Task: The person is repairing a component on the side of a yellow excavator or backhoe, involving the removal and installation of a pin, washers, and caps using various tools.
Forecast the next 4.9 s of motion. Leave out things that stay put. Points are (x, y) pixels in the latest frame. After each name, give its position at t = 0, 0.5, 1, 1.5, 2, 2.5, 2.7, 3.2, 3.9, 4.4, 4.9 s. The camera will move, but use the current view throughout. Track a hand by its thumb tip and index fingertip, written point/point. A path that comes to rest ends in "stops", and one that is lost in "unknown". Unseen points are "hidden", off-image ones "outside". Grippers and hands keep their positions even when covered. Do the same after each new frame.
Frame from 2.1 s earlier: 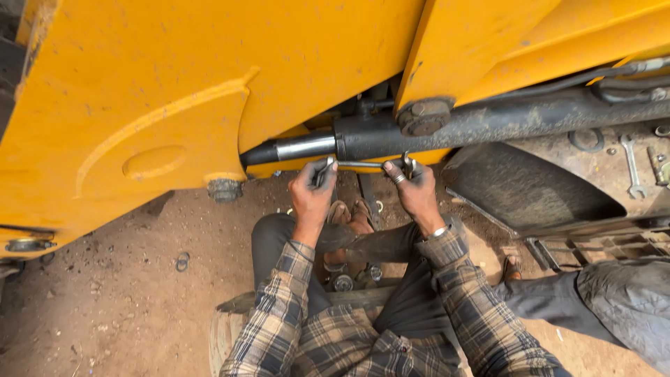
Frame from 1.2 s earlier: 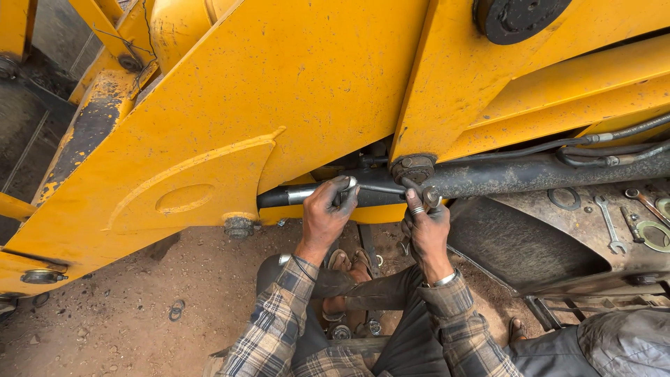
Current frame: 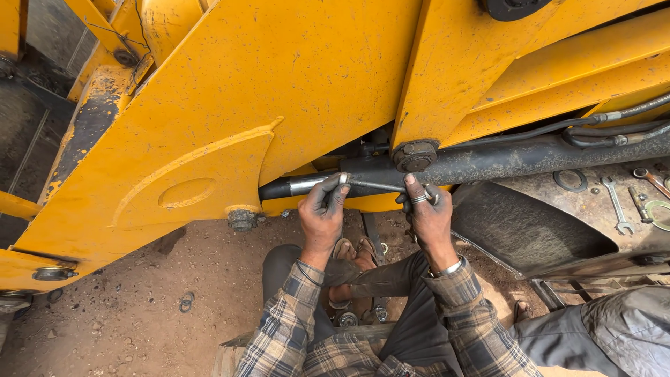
long steel bolt: (377, 185) (376, 201) (378, 215) (371, 228) (370, 228) (368, 229) (366, 232) (372, 230) (366, 224) stops
double-ended ring spanner: (336, 193) (337, 208) (339, 229) (341, 267) (341, 268) (339, 261) (340, 262) (340, 262) (335, 245) hidden hidden
combination wrench: (424, 206) (421, 219) (421, 227) (422, 244) (424, 251) (417, 256) (415, 254) (416, 243) (420, 254) (409, 255) (417, 243)
left hand: (347, 189)/(342, 178) (348, 202)/(340, 194) (356, 217)/(354, 203) (328, 219)/(352, 209) (332, 217)/(350, 209) (334, 219)/(350, 208) (336, 219)/(351, 210) (358, 223)/(351, 223) (327, 209)/(349, 199) (333, 208)/(350, 203) (340, 212)/(348, 209)
right hand: (410, 178)/(402, 200) (406, 188)/(401, 220) (404, 196)/(401, 227) (399, 227)/(396, 227) (394, 237)/(399, 222) (389, 241)/(396, 226) (391, 239)/(403, 250) (395, 223)/(393, 245) (389, 243)/(395, 223) (386, 237)/(398, 249) (390, 227)/(399, 208)

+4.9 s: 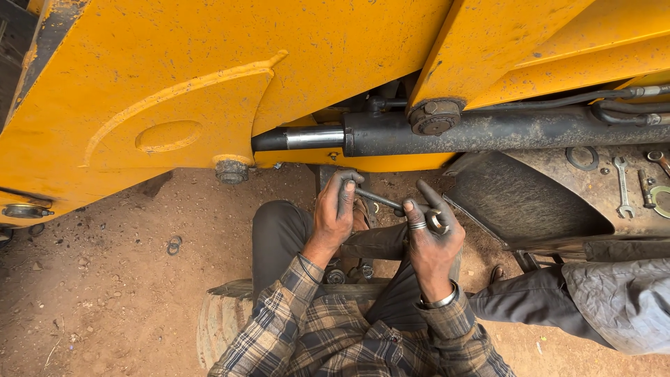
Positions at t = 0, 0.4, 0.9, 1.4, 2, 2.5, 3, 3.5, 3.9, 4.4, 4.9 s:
long steel bolt: (378, 199) (377, 201) (377, 202) (374, 203) (375, 199) (379, 199) (415, 195) (494, 86) hidden hidden hidden
double-ended ring spanner: hidden hidden hidden hidden hidden hidden (315, 224) (320, 236) (329, 236) (335, 240) (357, 261)
combination wrench: (435, 225) (425, 235) (428, 227) (425, 226) (423, 216) (426, 222) (459, 240) (531, 128) (497, 76) (500, 139) (386, 232)
left hand: (351, 183)/(359, 180) (348, 182)/(358, 178) (351, 185)/(360, 181) (346, 186)/(356, 180) (348, 181)/(355, 177) (355, 185)/(358, 169) (299, 181)/(303, 176) (311, 185)/(318, 185) (321, 186)/(329, 189) (331, 185)/(333, 183) (332, 212)/(343, 215)
right hand: (407, 205)/(419, 185) (396, 220)/(405, 200) (405, 209)/(406, 196) (403, 210)/(403, 199) (405, 199)/(402, 213) (406, 198)/(398, 213) (449, 207)/(444, 209) (510, 86)/(509, 89) (493, 81)/(509, 61) (490, 122)/(501, 114) (381, 212)/(376, 216)

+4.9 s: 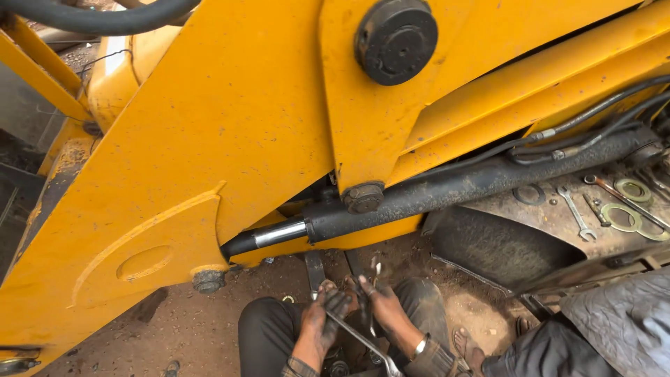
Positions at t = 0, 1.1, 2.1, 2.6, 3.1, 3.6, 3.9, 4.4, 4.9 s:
double-ended ring spanner: (356, 335) (318, 295) (285, 312) (310, 336) (328, 259) (316, 208) (313, 211) (298, 217) (289, 232)
combination wrench: (374, 298) (323, 299) (292, 320) (315, 351) (337, 275) (328, 233) (324, 235) (305, 242) (316, 249)
black pin collar: (396, 42) (396, 42) (396, 42) (396, 42) (396, 42) (397, 77) (395, 75) (400, 85) (402, 94)
large brass-coloured washer: hidden outside outside (350, 315) (339, 227) (301, 159) (294, 163) (277, 169) (278, 184)
large thin metal washer: hidden hidden hidden (354, 321) (349, 229) hidden hidden hidden hidden
left hand: (322, 290)/(334, 290) (301, 262)/(310, 272) (278, 276)/(279, 285) (327, 325)/(337, 313) (348, 228)/(344, 230) (329, 161)/(336, 157) (327, 161)/(334, 164) (313, 175)/(320, 176) (309, 198)/(315, 203)
right hand: (363, 280)/(362, 285) (332, 308)/(321, 286) outside (361, 314)/(365, 301) (388, 233)/(400, 203) (365, 121)/(399, 49) (371, 108)/(388, 53) (365, 108)/(397, 62) (370, 119)/(398, 83)

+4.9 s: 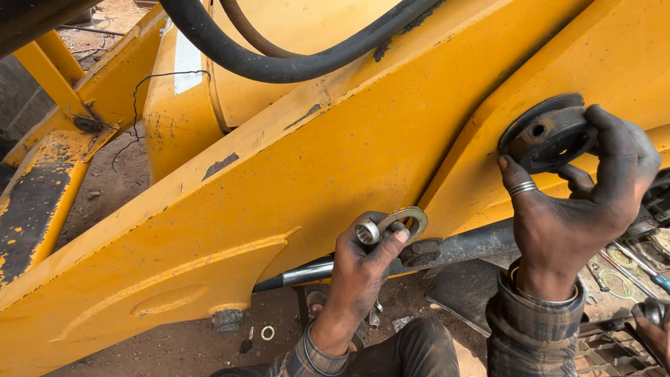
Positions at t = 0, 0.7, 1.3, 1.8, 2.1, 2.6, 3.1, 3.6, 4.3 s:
double-ended ring spanner: (370, 270) (427, 289) (459, 265) (486, 189) (477, 200) (473, 192) (480, 192) (482, 179) (485, 181)
combination wrench: (418, 301) (438, 315) hidden hidden hidden hidden hidden hidden hidden
black pin collar: (552, 136) (504, 252) (541, 243) (587, 180) (588, 187) (607, 192) (598, 183) (620, 172) (622, 168)
large brass-coloured washer: (401, 226) (484, 245) (556, 227) (610, 160) (605, 172) (628, 167) (611, 167) (640, 155) (642, 138)
large thin metal washer: hidden hidden hidden (560, 158) (554, 172) (548, 139) (550, 122) (558, 130) (550, 117)
left hand: (402, 234)/(401, 238) (457, 235)/(459, 238) (507, 223)/(502, 220) (525, 174)/(506, 155) (522, 192)/(505, 189) (518, 170)/(508, 156) (525, 160)/(503, 142) (525, 153)/(511, 148) (518, 148)/(500, 141)
right hand: (501, 156)/(580, 129) (536, 260)/(529, 217) (541, 234)/(546, 215) (601, 160)/(606, 146) (606, 164)/(605, 148) (647, 168)/(653, 150) (625, 160)/(631, 144) (649, 145)/(660, 133) (648, 150)/(651, 138)

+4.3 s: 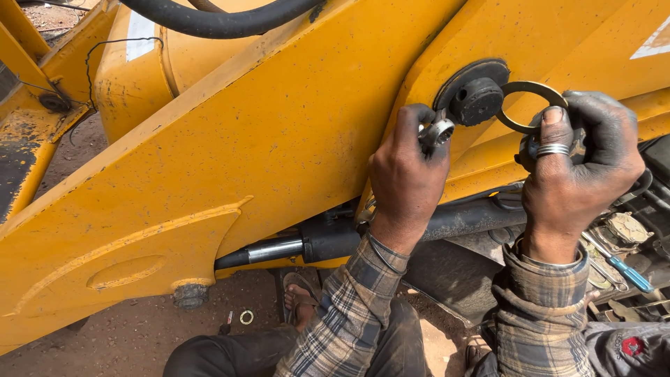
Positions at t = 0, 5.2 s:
black pin collar: (546, 145) (467, 111)
right hand: (556, 123)/(558, 113) (402, 125)/(495, 33)

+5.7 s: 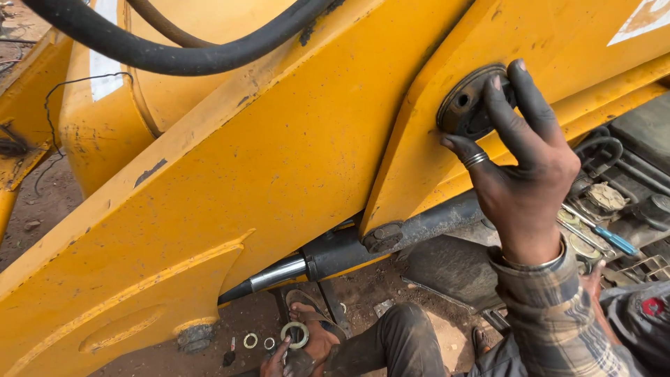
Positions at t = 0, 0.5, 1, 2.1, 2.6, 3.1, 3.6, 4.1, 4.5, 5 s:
long steel bolt: hidden hidden hidden hidden hidden hidden (406, 281) (372, 319) (378, 319) (384, 315)
double-ended ring spanner: hidden outside (287, 369) (347, 366) outside outside (360, 352) (329, 365) outside outside
black pin collar: (482, 102) (465, 95) (478, 93) stops
large brass-coloured washer: hidden (292, 328) (283, 317) (469, 204) (457, 173) (456, 176) stops
right hand: (444, 140)/(486, 79) (442, 132)/(482, 72) (423, 241)/(427, 232) (453, 211)/(452, 208) (448, 179)/(456, 171) (416, 189)/(421, 170) (429, 295)/(426, 285) (400, 315)/(394, 307) (403, 316)/(398, 301) (409, 312)/(405, 294)

